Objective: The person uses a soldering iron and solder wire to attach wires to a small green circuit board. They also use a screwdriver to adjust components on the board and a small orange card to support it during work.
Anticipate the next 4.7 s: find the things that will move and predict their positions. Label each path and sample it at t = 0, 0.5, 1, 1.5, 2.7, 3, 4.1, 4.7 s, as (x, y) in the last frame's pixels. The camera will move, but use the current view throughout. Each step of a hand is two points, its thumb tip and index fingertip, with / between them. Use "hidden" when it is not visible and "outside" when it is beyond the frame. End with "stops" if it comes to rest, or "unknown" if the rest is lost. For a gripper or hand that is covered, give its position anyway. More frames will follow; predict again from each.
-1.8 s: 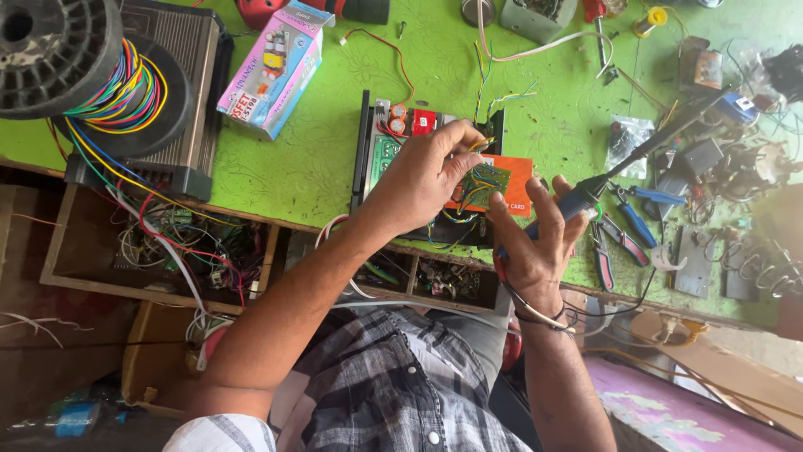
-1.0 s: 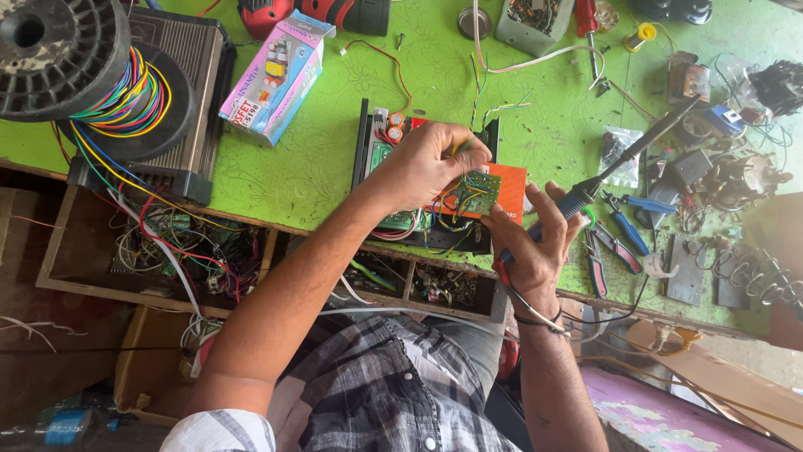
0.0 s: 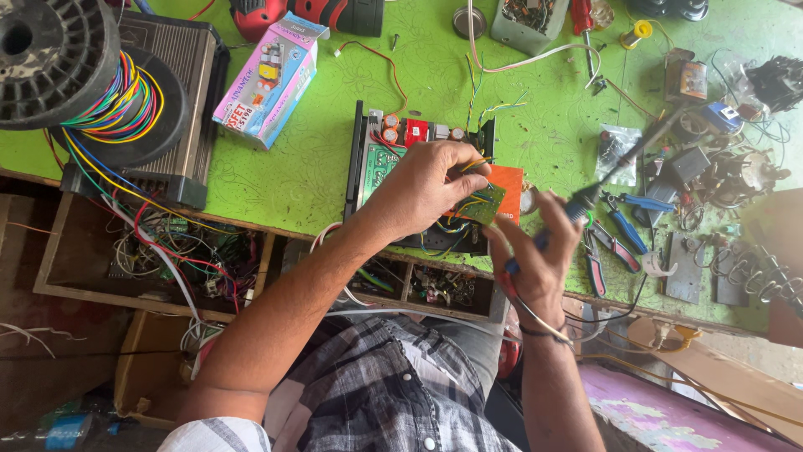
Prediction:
blue soldering iron: (585, 198) (574, 249) (576, 237) (597, 239) (639, 285) (639, 280) (602, 194) (580, 73)
small green circuit board: (481, 202) (482, 173) (488, 175) (479, 179) stops
twisted yellow and blue wire: (476, 164) (479, 151) (486, 151) (477, 112) hidden hidden (508, 82) (508, 82)
left hand: (487, 182)/(483, 172) (487, 160)/(484, 150) (493, 162)/(488, 152) (482, 121)/(475, 117) (550, 146)/(573, 100) (536, 119)/(557, 57) (483, 137)/(471, 119) (390, 111)/(384, 110)
right hand: (492, 231)/(503, 221) (606, 283)/(619, 270) (609, 268)/(618, 254) (633, 282)/(643, 263) (670, 336)/(683, 319) (671, 329)/(680, 313) (539, 227)/(545, 220) (520, 121)/(522, 105)

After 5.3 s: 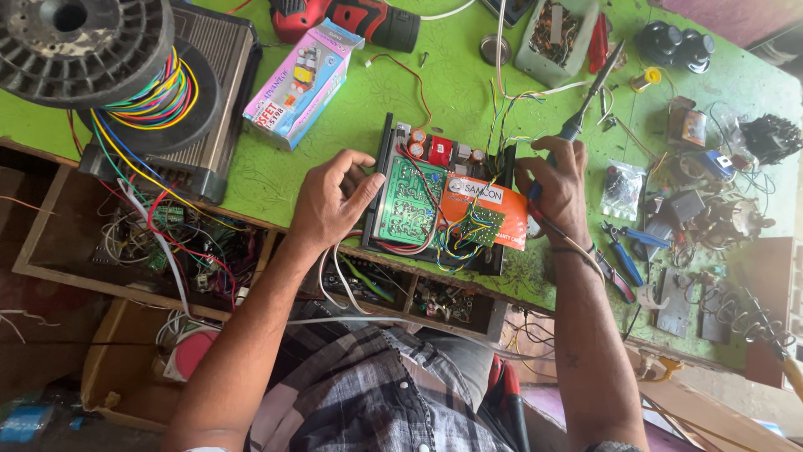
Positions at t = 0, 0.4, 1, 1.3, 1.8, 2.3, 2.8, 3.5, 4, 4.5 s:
blue soldering iron: (572, 127) (568, 127) (573, 130) (571, 130) (566, 129) (571, 131) (565, 130) (587, 135) outside (766, 359)
left hand: (390, 170)/(379, 158) (389, 170)/(377, 158) (390, 169)/(378, 156) (389, 169)/(377, 157) (390, 168)/(378, 156) (389, 168)/(377, 154) (389, 167)/(377, 154) (392, 164)/(383, 153) (348, 160)/(343, 155) (347, 177)/(339, 163)
right hand: (514, 169)/(512, 156) (517, 172)/(515, 158) (515, 169)/(515, 157) (516, 171)/(513, 159) (515, 172)/(511, 156) (517, 172)/(514, 158) (516, 176)/(512, 160) (533, 177)/(534, 163) outside outside/(785, 368)

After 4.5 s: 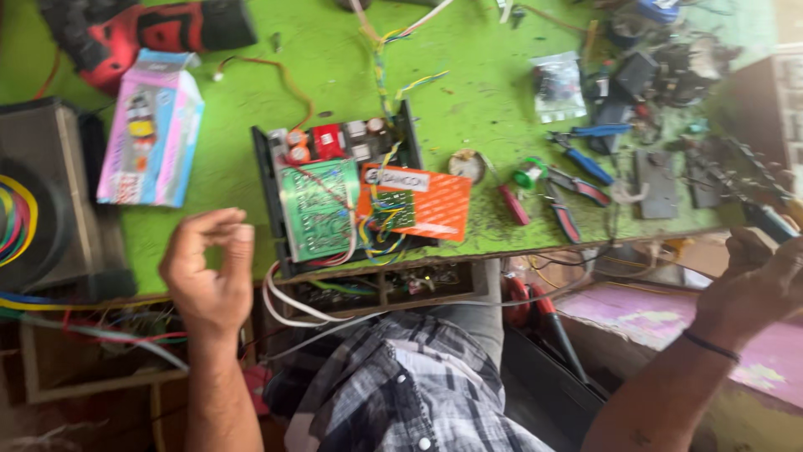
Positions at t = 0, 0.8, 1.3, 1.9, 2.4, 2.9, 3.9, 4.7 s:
small green circuit board: (394, 208) (391, 200) (400, 189) (408, 188) (407, 188) (410, 190) (416, 191) (420, 191)
orange warranty card: (417, 201) (417, 201) (417, 201) (429, 190) (431, 190) (433, 188) stops
left hand: (247, 222)/(233, 211) (420, 215)/(393, 181) (405, 162)/(410, 167) (410, 161)/(415, 168) (412, 161)/(416, 169) (416, 166)/(421, 167) (413, 175)/(430, 165) (424, 176)/(434, 169)
right hand: outside/(783, 217) (491, 253)/(495, 241) (491, 239)/(494, 226) (446, 223)/(440, 211) (448, 223)/(445, 216) stops

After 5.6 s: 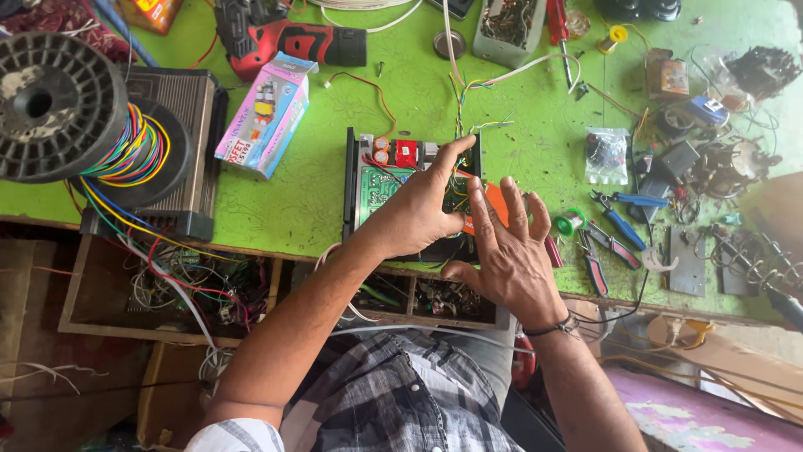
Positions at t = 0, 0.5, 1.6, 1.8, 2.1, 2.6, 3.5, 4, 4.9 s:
orange warranty card: (483, 205) (480, 204) (467, 212) (467, 212) (467, 212) (467, 212) (463, 202) stops
left hand: (460, 219)/(467, 134) (460, 227)/(459, 137) (466, 185)/(470, 156) (466, 182)/(469, 168) (465, 187)/(466, 179) (455, 176)/(463, 170) (459, 188)/(465, 178) (458, 197)/(458, 177) (457, 190)/(455, 178)
right hand: (440, 277)/(477, 185) (473, 209)/(485, 171) (485, 201)/(491, 176) (485, 204)/(483, 184) (480, 205)/(479, 185) (468, 208)/(478, 184) (462, 222)/(483, 175) (460, 224)/(474, 177) (455, 226)/(467, 177)

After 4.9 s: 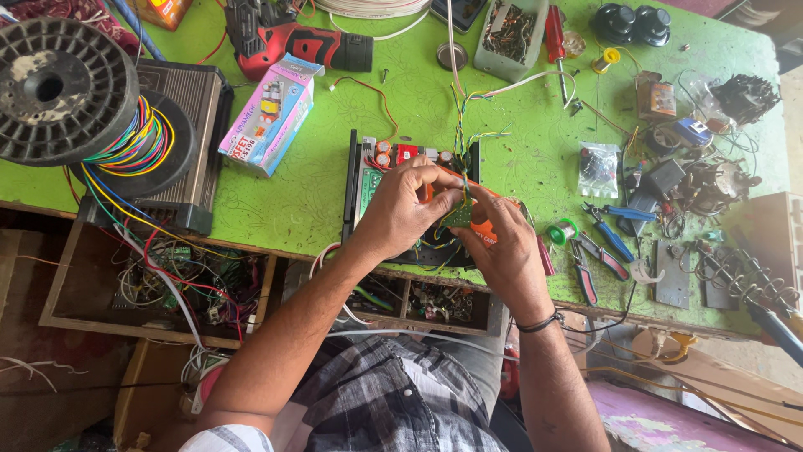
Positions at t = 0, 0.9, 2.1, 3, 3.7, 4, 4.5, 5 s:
small green circuit board: (457, 211) (457, 221) (459, 215) (441, 209) stops
orange warranty card: (472, 211) (459, 184) stops
small red-handled screwdriver: (541, 244) (541, 244) (546, 203) (526, 178) (510, 189) (519, 186) stops
left hand: (460, 197)/(458, 186) (459, 246)/(462, 203) (464, 226)/(470, 190) (426, 237)/(455, 180) (425, 233)/(454, 180) (426, 233)/(455, 181) (426, 231)/(454, 181) (426, 230)/(450, 187)
right hand: (456, 234)/(471, 185) (452, 245)/(482, 212) (483, 235)/(484, 228) (449, 228)/(454, 222) (466, 257)/(474, 239) (468, 255)/(478, 235) stops

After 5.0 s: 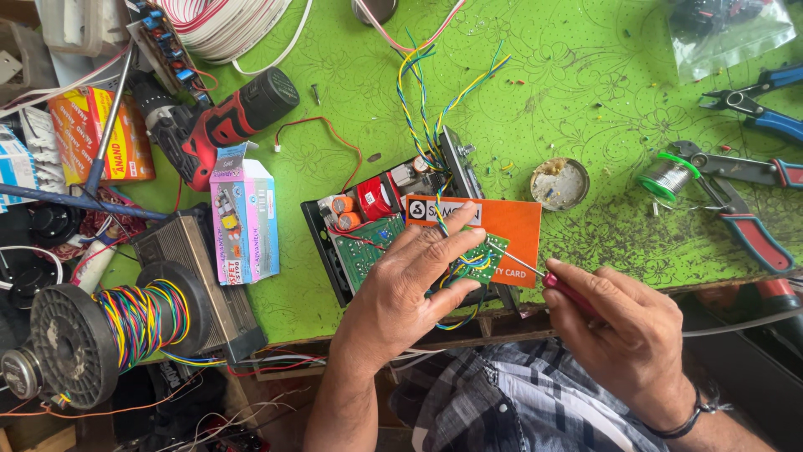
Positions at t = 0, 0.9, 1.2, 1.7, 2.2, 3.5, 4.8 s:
small green circuit board: (478, 257) (477, 253) (470, 253) (398, 221) (394, 223) (413, 237) (426, 250)
small red-handled screwdriver: (551, 280) (547, 279) (596, 273) (493, 251) (488, 250) (471, 225) (473, 223)
left hand: (476, 292)/(477, 231) (475, 289)/(473, 239) (468, 289)/(456, 235) (394, 252)/(400, 180) (379, 250)/(396, 187) (411, 272)/(420, 210) (426, 281)/(427, 221)
right hand: (550, 290)/(556, 256) (549, 297)/(553, 262) (560, 272)/(566, 250) (465, 262)/(459, 219) (465, 258)/(465, 241) (440, 239)/(442, 214) (436, 257)/(445, 226)

